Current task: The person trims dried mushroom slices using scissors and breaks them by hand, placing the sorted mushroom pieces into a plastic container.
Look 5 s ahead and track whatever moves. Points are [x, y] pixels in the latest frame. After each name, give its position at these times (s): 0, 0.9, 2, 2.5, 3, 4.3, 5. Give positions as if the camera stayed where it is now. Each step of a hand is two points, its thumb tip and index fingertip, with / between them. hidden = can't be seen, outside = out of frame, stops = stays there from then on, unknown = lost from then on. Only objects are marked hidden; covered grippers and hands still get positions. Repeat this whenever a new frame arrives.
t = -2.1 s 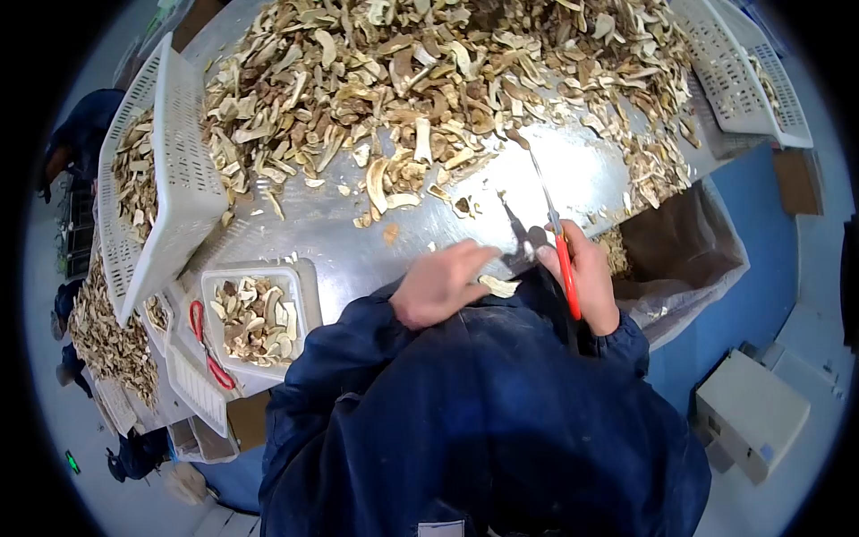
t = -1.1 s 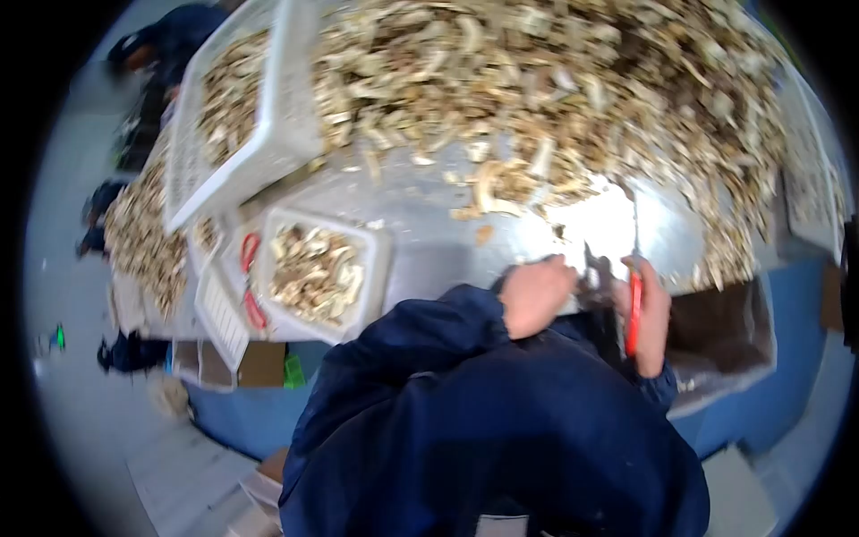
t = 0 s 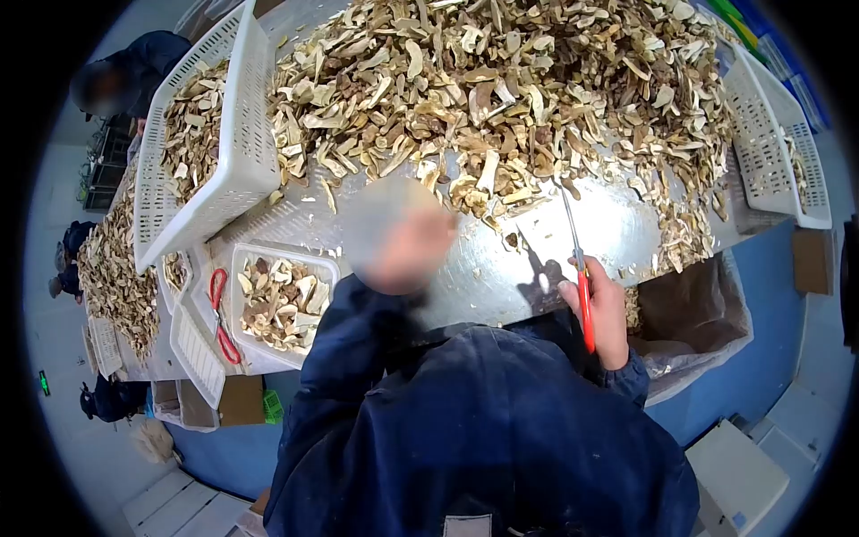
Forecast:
red and yellow handled scissors: [581, 271] [577, 274] [522, 307] [545, 295] [543, 287] [590, 286] [570, 283]
long curved mushroom slice: [430, 207] [419, 218] [469, 274] [455, 251] [439, 227] hidden hidden
left hand: [451, 231]/[447, 210] [422, 234]/[420, 214] [470, 283]/[477, 289] [455, 186]/[446, 167] [447, 181]/[460, 170] [480, 213]/[472, 196] [407, 215]/[429, 214]
right hand: [562, 285]/[574, 264] [552, 287]/[570, 266] [507, 329]/[530, 294] [525, 314]/[547, 294] [522, 310]/[544, 284] [588, 288]/[574, 307] [561, 285]/[560, 301]

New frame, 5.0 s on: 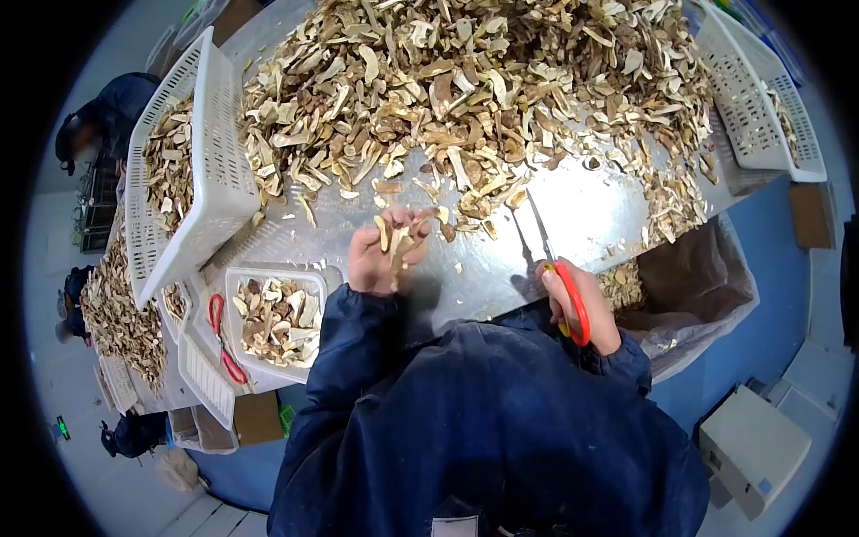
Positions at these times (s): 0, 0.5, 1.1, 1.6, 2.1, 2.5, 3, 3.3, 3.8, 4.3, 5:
red and yellow handled scissors: [553, 267] [552, 268] [551, 255] [540, 252] [551, 259] [552, 261] [554, 258] [557, 263] [532, 274] [543, 271] [569, 264]
white mushroom stem slice: [458, 168] [458, 168] [458, 168] [458, 168] [458, 168] [458, 168] [458, 168] [464, 164] [466, 196] [444, 200] hidden
small bunch of dried mushroom pieces: hidden hidden hidden hidden hidden [394, 194] [400, 197] [424, 207] [476, 231] [446, 231] [453, 233]
left hand: [376, 221]/[398, 216] [448, 232]/[435, 200] [384, 247]/[384, 233] [323, 295]/[319, 277] [408, 209]/[407, 210] [393, 198]/[387, 190] [403, 163]/[413, 159] [472, 170]/[451, 150] [469, 189]/[470, 186] [434, 193]/[438, 193] [496, 209]/[499, 192]
right hand: [543, 271]/[546, 287] [541, 273]/[545, 286] [536, 266]/[533, 268] [526, 264]/[528, 262] [538, 272]/[539, 272] [540, 273]/[542, 273] [541, 270]/[547, 270] [542, 275]/[549, 275] [509, 298]/[525, 259] [525, 285]/[535, 279] [552, 276]/[558, 271]

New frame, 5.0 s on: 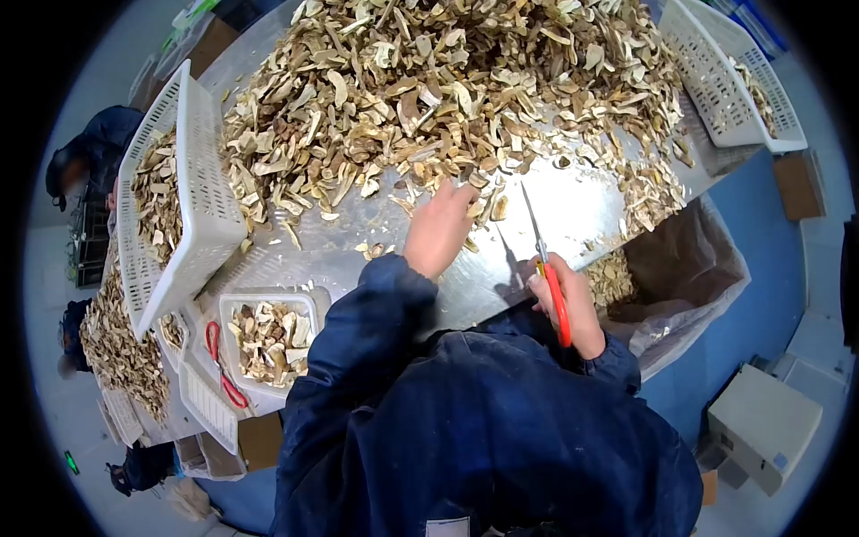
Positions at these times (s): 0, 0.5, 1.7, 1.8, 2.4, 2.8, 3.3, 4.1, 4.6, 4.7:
small bunch of dried mushroom pieces: [427, 244] [432, 245] [424, 223] [420, 225] [414, 216] [410, 210] [404, 203] [376, 224] [395, 209] [386, 224]
left hand: [469, 217]/[471, 201] [452, 218]/[462, 213] [428, 234]/[415, 223] [429, 236]/[418, 225] [440, 211]/[434, 199] [461, 198]/[462, 180] [418, 214]/[422, 200] [374, 188]/[381, 189] [410, 194]/[411, 180] [401, 209]/[403, 195]

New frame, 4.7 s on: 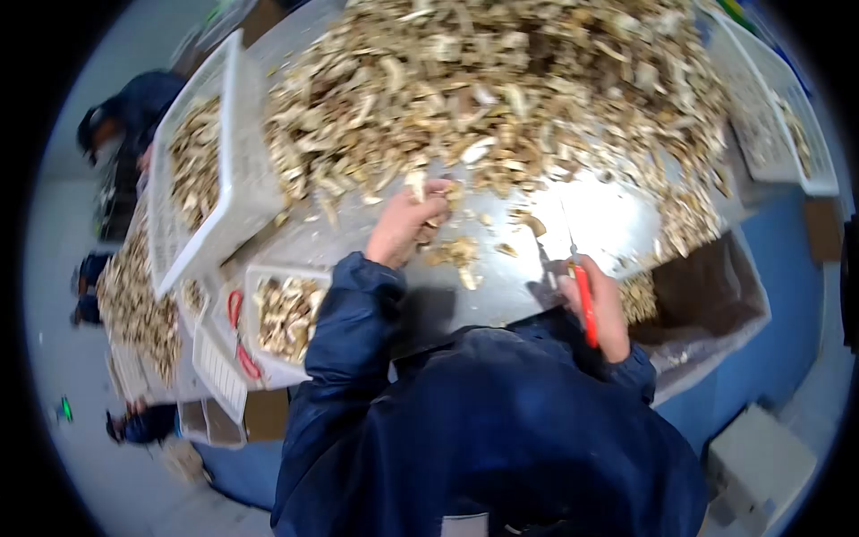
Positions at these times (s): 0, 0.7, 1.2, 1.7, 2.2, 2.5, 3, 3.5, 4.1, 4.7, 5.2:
red and yellow handled scissors: [578, 268] [536, 241] [465, 304] [484, 309] stops
small bunch of dried mushroom pieces: [429, 215] [257, 320] hidden hidden hidden hidden hidden hidden hidden hidden hidden
handful of dried mushroom pieces: hidden hidden hidden hidden [477, 253] [461, 260] [466, 260] [471, 241] [458, 280] [466, 258] [460, 246]
left hand: [446, 201]/[449, 189] [255, 317]/[243, 308] [341, 275]/[341, 252] [481, 201]/[491, 188] [469, 226]/[491, 234] [463, 220]/[497, 236] [475, 232]/[489, 245] [456, 218]/[484, 211] [476, 251]/[480, 273] [464, 228]/[484, 227] [446, 214]/[469, 198]
right hand: [562, 279]/[573, 268] [509, 268]/[516, 247] [468, 320]/[458, 291] [539, 214]/[543, 201] [518, 194]/[530, 193] [519, 185]/[530, 184] [511, 189]/[510, 168] [499, 203]/[494, 190] [502, 195]/[517, 195] [472, 190]/[491, 182] [473, 207]/[488, 204]

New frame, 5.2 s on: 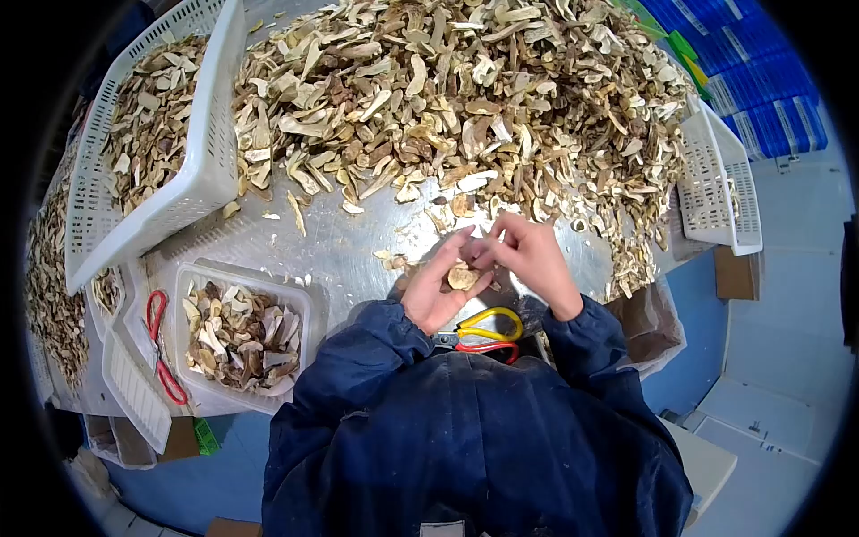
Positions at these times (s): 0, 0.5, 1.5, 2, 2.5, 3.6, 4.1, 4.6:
handful of dried mushroom pieces: [460, 278] [449, 266] [460, 281] [464, 279] [464, 283] [458, 277] [459, 298] [467, 326]
left hand: [453, 244]/[473, 230] [430, 231]/[459, 216] [458, 249]/[479, 235] [460, 245]/[480, 234] [468, 266]/[475, 238] [446, 242]/[471, 231] [461, 261]/[473, 259] [468, 293]/[478, 293]
right hand: [487, 243]/[498, 242] [465, 212]/[473, 209] [508, 196]/[518, 187] [525, 216]/[522, 218] [512, 222]/[518, 214] [521, 259]/[521, 244] [516, 214]/[517, 198] [534, 207]/[524, 205]

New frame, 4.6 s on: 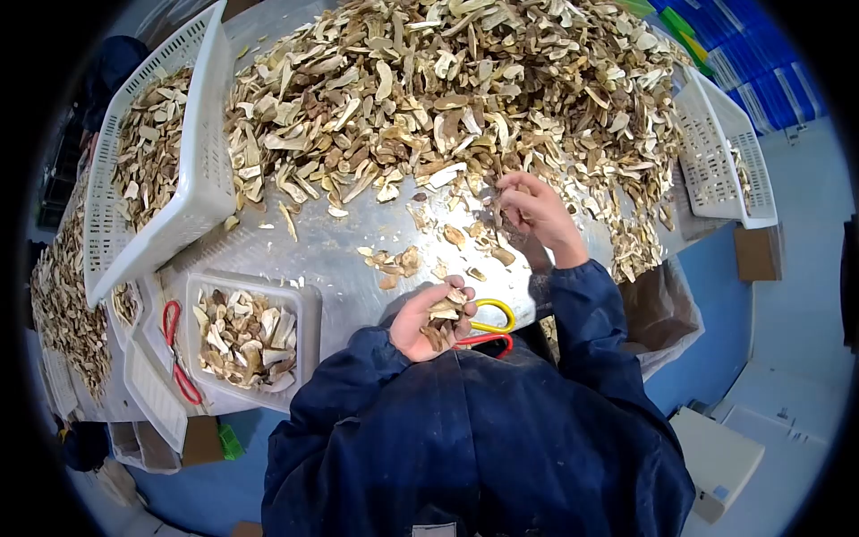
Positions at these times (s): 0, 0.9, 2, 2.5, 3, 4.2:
handful of dried mushroom pieces: [446, 317] [470, 338] [472, 338] [470, 336] [449, 311] hidden
left hand: [444, 284]/[456, 283] [467, 307]/[493, 305] [472, 308]/[494, 310] [469, 306]/[490, 308] [443, 281]/[461, 277] [455, 275]/[452, 271]
right hand: [508, 192]/[500, 192] [526, 202]/[521, 206] [513, 196]/[508, 200] [542, 183]/[537, 183] [504, 178]/[510, 190] [462, 291]/[468, 292]

